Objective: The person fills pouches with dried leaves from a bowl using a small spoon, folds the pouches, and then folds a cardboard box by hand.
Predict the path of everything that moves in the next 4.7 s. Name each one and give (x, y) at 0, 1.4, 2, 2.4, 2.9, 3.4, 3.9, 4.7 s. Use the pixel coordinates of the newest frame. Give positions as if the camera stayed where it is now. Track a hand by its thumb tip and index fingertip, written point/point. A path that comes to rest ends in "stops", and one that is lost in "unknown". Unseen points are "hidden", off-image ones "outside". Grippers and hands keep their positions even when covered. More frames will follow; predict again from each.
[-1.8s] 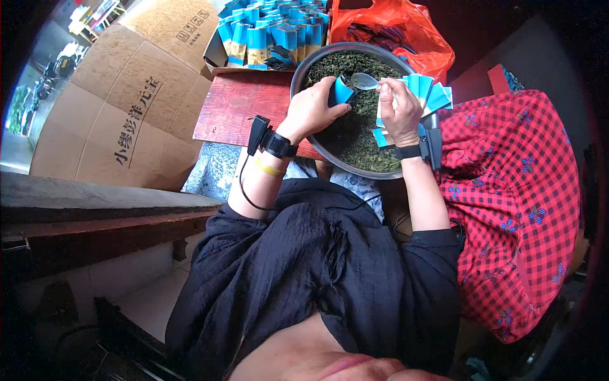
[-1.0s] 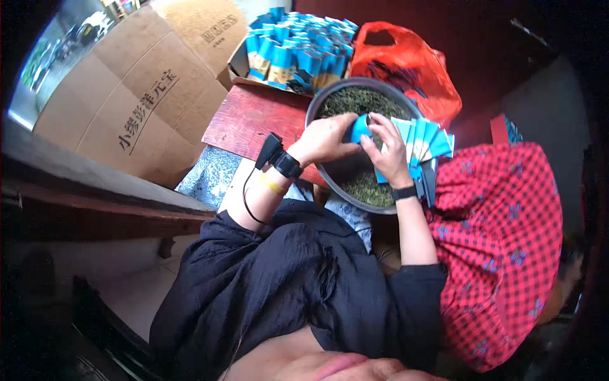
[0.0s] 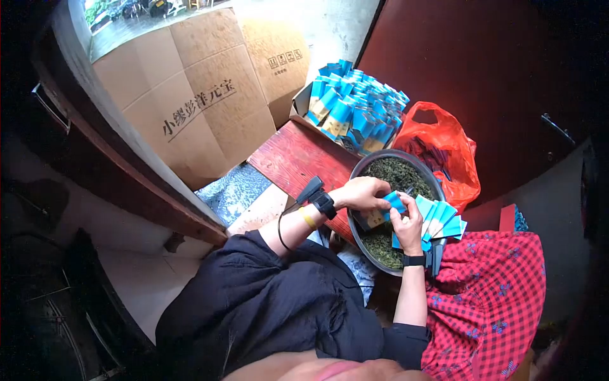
blue and gold pouch: (383, 210) (389, 218) (391, 211) (395, 203) (393, 203) (381, 201) (379, 203) (372, 194)
left hand: (389, 207)/(385, 197) (384, 205)/(383, 203) (385, 195)/(386, 195) (385, 191)/(387, 190) (386, 199)/(385, 197) (389, 197)/(386, 191) (392, 187)/(384, 185) (389, 183)/(386, 178)
right hand: (393, 210)/(399, 198) (381, 223)/(384, 220) (407, 202)/(409, 212) (399, 204)/(407, 192) (400, 202)/(403, 195) (395, 194)/(399, 194) (396, 189)/(396, 187) (383, 191)/(385, 186)

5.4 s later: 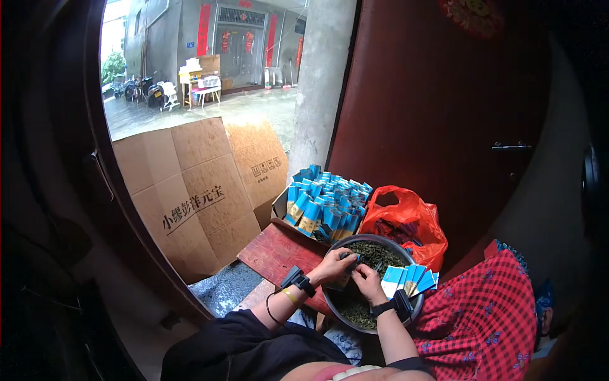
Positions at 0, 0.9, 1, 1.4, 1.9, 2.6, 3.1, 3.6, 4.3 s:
blue and gold pouch: (344, 270) (356, 267) (355, 271) (358, 269) (319, 219) (340, 232) hidden hidden hidden
blue and gold pouch: hidden hidden hidden hidden hidden hidden (395, 275) (378, 287) (371, 270)
left hand: (356, 255)/(355, 256) (356, 260)/(355, 262) (356, 262)/(354, 265) (356, 257)/(355, 260) (312, 214)/(309, 212) (342, 223)/(334, 230) (358, 303)/(355, 300) (366, 280)/(362, 279) (372, 288)/(372, 254)
right hand: (352, 272)/(352, 270) (365, 261)/(366, 264) (364, 262)/(365, 265) (379, 257)/(374, 260) (381, 256)/(376, 254) (371, 263)/(369, 260) (378, 274)/(378, 269) (394, 267)/(396, 258) (383, 258)/(387, 256)

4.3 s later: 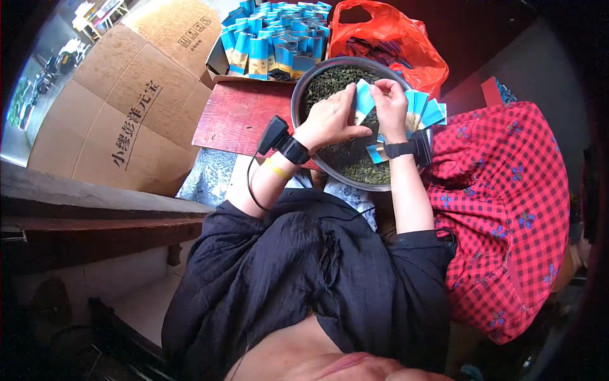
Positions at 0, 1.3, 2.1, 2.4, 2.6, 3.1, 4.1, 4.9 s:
small clear plastic spoon: hidden hidden hidden (360, 113) (363, 109) (358, 109) (379, 99) (378, 99)
blue and gold pouch: (361, 105) (354, 118) (347, 104) stops
left hand: (368, 130)/(355, 82) (350, 135)/(346, 105) (349, 119)/(340, 98) (347, 118)/(338, 98) (348, 117)/(338, 97) (348, 115)/(336, 91) stops
right hand: (372, 86)/(376, 83) (357, 107)/(352, 100) (349, 114)/(359, 95) (361, 95)/(359, 97) (369, 93)/(372, 94) (363, 97)/(358, 102) (391, 82)/(384, 88) (397, 81)/(387, 86)

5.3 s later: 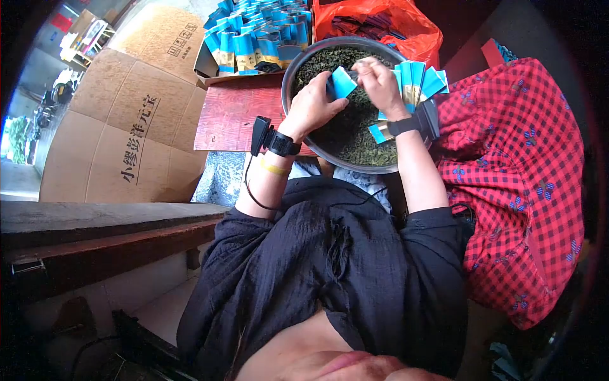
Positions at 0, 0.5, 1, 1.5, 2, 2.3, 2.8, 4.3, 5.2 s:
small clear plastic spoon: (354, 75) (360, 64) (351, 92) hidden hidden hidden (348, 90) hidden hidden
right hand: (359, 63)/(354, 69) (375, 58)/(373, 56) (355, 81)/(356, 84) (376, 56)/(368, 61) (365, 63)/(364, 60) (375, 58)/(374, 55) (353, 77)/(353, 80) (354, 83)/(353, 83) (361, 65)/(359, 64)

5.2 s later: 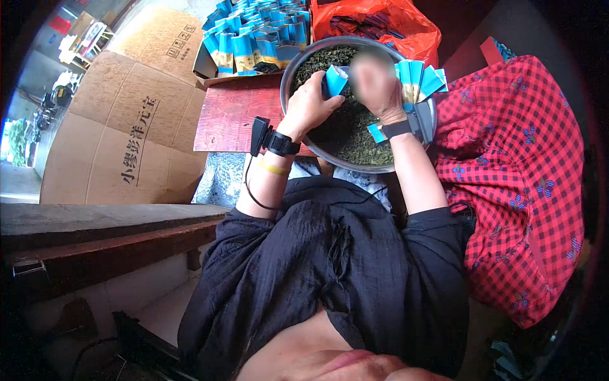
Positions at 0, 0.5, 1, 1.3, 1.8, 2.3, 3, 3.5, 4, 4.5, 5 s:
small clear plastic spoon: hidden (348, 65) (353, 96) hidden hidden hidden hidden (353, 92) stops
blue and gold pouch: (334, 82) (335, 82) (333, 82) (333, 84) (332, 102) (329, 100) (333, 97) (224, 62) (239, 53) hidden hidden
left hand: (341, 99)/(321, 73) (342, 99)/(321, 74) (342, 99)/(321, 74) (343, 99)/(321, 73) (330, 85)/(329, 82) (327, 84)/(326, 83) (329, 82)/(328, 80) (209, 62)/(208, 57) (250, 63)/(245, 57) (212, 290)/(249, 307) (207, 334)/(226, 355)
right hand: (359, 65)/(357, 63) (363, 63)/(362, 61) (358, 67)/(363, 63) (343, 83)/(347, 79) (344, 87)/(338, 79) (335, 102)/(334, 94) (341, 81)/(340, 74) (352, 63)/(347, 61) (351, 66)/(346, 63) (350, 71)/(344, 66) (348, 74)/(343, 70)

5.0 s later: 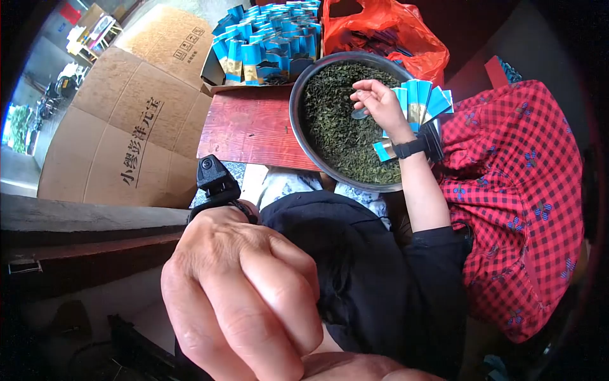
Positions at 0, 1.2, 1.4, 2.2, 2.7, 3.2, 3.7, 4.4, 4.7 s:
small clear plastic spoon: (362, 112) (367, 109) (367, 109) (362, 112) (362, 113) hidden hidden (368, 110) (368, 97)
blue and gold pouch: (400, 105) (379, 140) (373, 141) (346, 97) (345, 103) (348, 110) (349, 113) (344, 103) (344, 105)
left hand: (232, 360)/(246, 376) (347, 113)/(348, 107) (348, 112)/(347, 108) (349, 115)/(338, 85) (347, 118)/(339, 91) (350, 127)/(346, 101) (348, 128)/(346, 106) (345, 117)/(337, 98) (347, 119)/(338, 96)
right hand: (358, 92)/(353, 87) (384, 114)/(388, 95) (381, 108)/(375, 90) (361, 76)/(351, 77) (358, 91)/(349, 85) (350, 101)/(347, 101) (349, 109)/(350, 110) (375, 100)/(383, 90) (370, 99)/(371, 91)

